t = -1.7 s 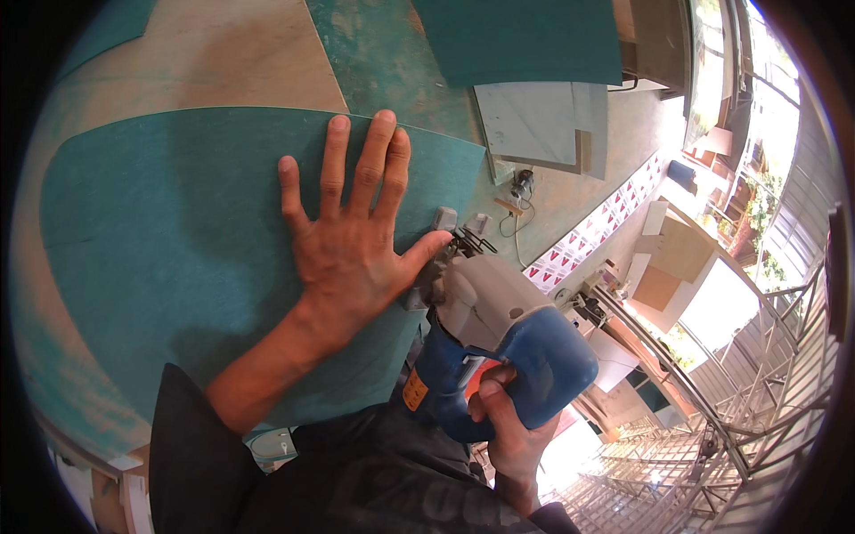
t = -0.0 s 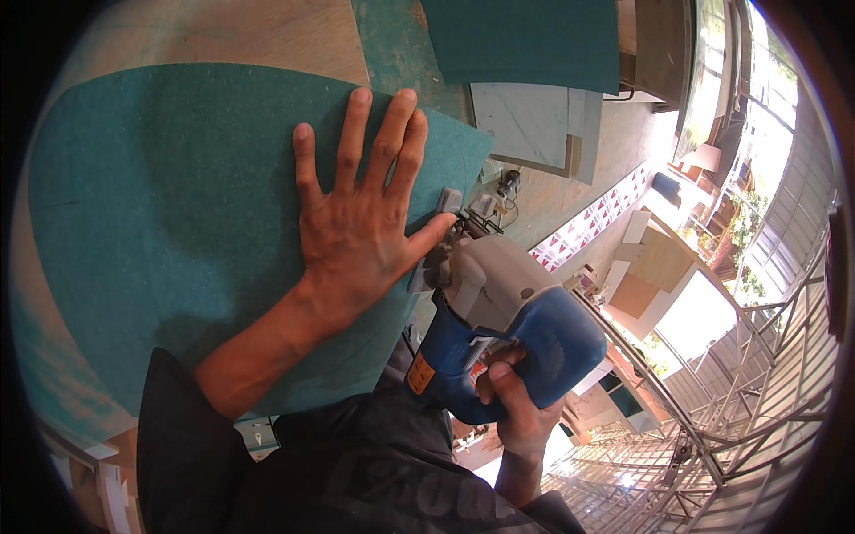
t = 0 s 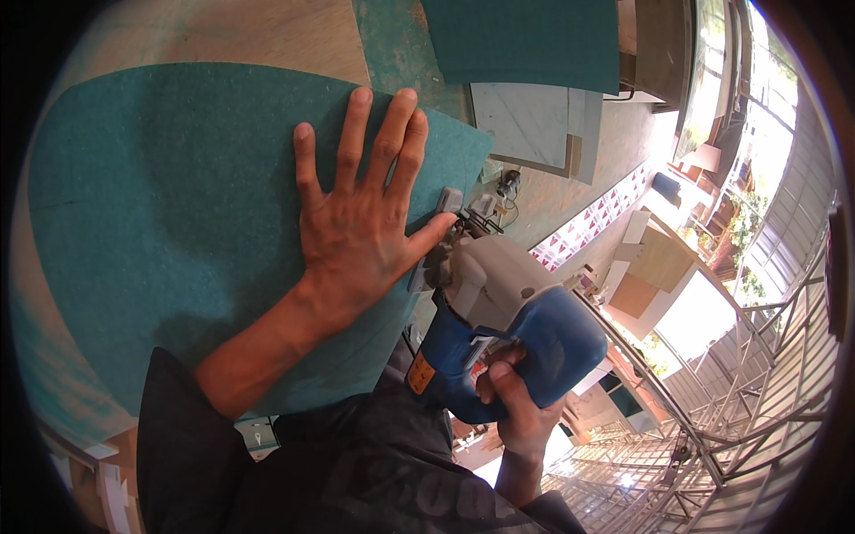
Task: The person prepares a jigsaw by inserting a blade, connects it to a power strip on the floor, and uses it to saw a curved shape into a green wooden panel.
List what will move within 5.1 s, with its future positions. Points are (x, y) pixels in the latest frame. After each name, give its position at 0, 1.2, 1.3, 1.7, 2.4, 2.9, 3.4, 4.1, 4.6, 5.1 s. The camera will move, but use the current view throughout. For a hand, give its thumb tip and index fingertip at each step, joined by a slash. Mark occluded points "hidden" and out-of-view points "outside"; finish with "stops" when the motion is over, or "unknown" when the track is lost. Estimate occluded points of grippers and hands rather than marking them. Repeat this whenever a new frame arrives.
blue and grey jigsaw: (501, 320) (508, 313) (510, 312) (514, 307) (519, 300) (522, 296) (525, 290) (528, 286) (529, 284) (533, 279)
green wooden panel: (240, 220) (236, 220) (237, 219) (234, 219) (231, 218) (229, 218) (227, 218) (224, 217) (218, 220) (213, 222)
right hand: (497, 370)/(508, 348) (507, 362)/(516, 342) (508, 361)/(517, 342) (512, 357)/(521, 337) (518, 351)/(527, 334) (519, 355)/(526, 334) (525, 346)/(532, 325) (528, 345)/(537, 318) (529, 346)/(537, 320) (535, 340)/(543, 315)

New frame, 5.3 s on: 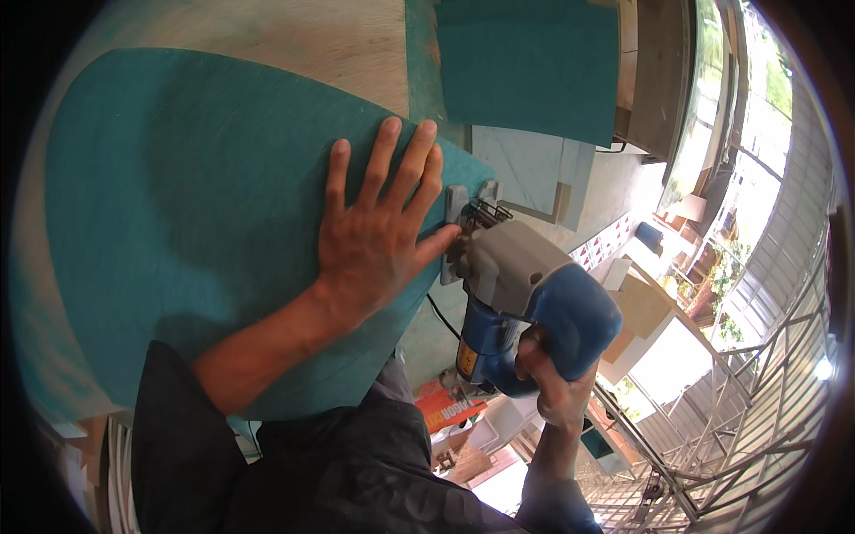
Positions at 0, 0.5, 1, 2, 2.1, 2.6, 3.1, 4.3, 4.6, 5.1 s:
blue and grey jigsaw: (528, 299) (505, 317) (488, 334) (498, 331) (499, 329) (502, 326) (493, 331) (501, 327) stops
green wooden panel: (248, 218) (249, 222) (241, 221) (237, 208) (236, 208) (235, 212) (236, 213) (236, 210) stops
left hand: (446, 233)/(435, 153) (432, 260)/(433, 183) (431, 260)/(426, 201) (417, 153)/(393, 136) (416, 153)/(391, 134) (418, 148)/(388, 125) (419, 144)/(388, 122) (419, 147)/(389, 126) stops
right hand: (525, 346)/(532, 331) (503, 351)/(507, 343) (486, 367)/(494, 355) (492, 367)/(496, 364) (493, 366)/(496, 361) (497, 362)/(501, 363) (488, 373)/(497, 360) (496, 367)/(500, 360) stops

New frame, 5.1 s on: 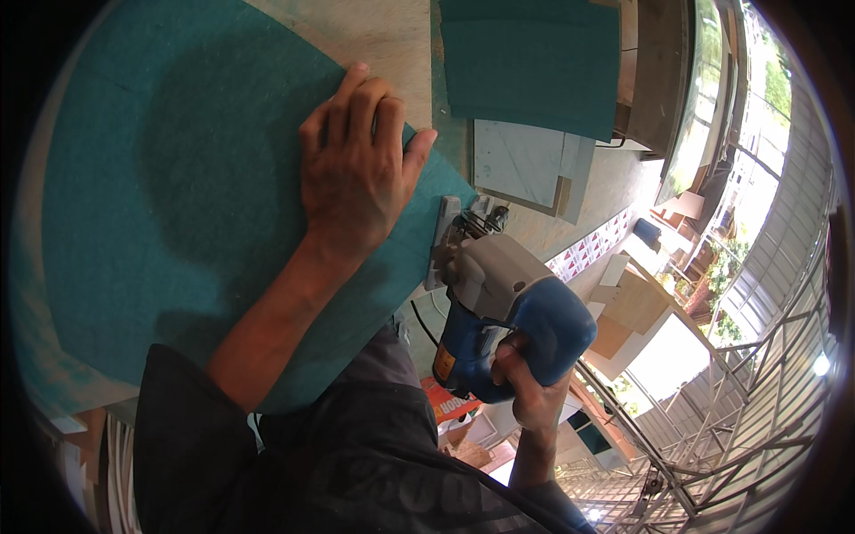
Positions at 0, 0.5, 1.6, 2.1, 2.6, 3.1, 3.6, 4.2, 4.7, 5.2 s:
blue and grey jigsaw: (510, 308) (516, 304) (522, 295) (523, 291) (525, 288) (526, 284) (528, 282) (530, 278) stops
green wooden panel: (240, 186) (237, 193) (236, 203) stops
right hand: (503, 351)/(507, 344) (509, 349)/(515, 336) (517, 337)/(525, 330) (519, 338)/(532, 312) (521, 336)/(527, 319) (521, 335)/(528, 313) (521, 332)/(531, 310) (524, 329)/(532, 309) (528, 329)/(534, 314) (531, 329)/(537, 312)

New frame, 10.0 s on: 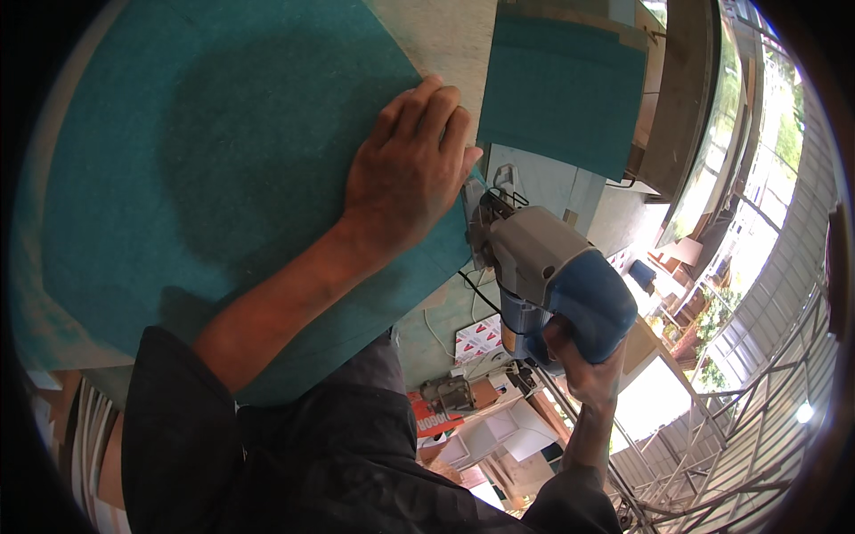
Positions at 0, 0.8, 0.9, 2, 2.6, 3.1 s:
left hand: (471, 156)/(462, 117) (459, 148)/(463, 115) (459, 148)/(462, 114) (458, 144)/(467, 110) (458, 141)/(467, 109) (456, 132)/(468, 104)

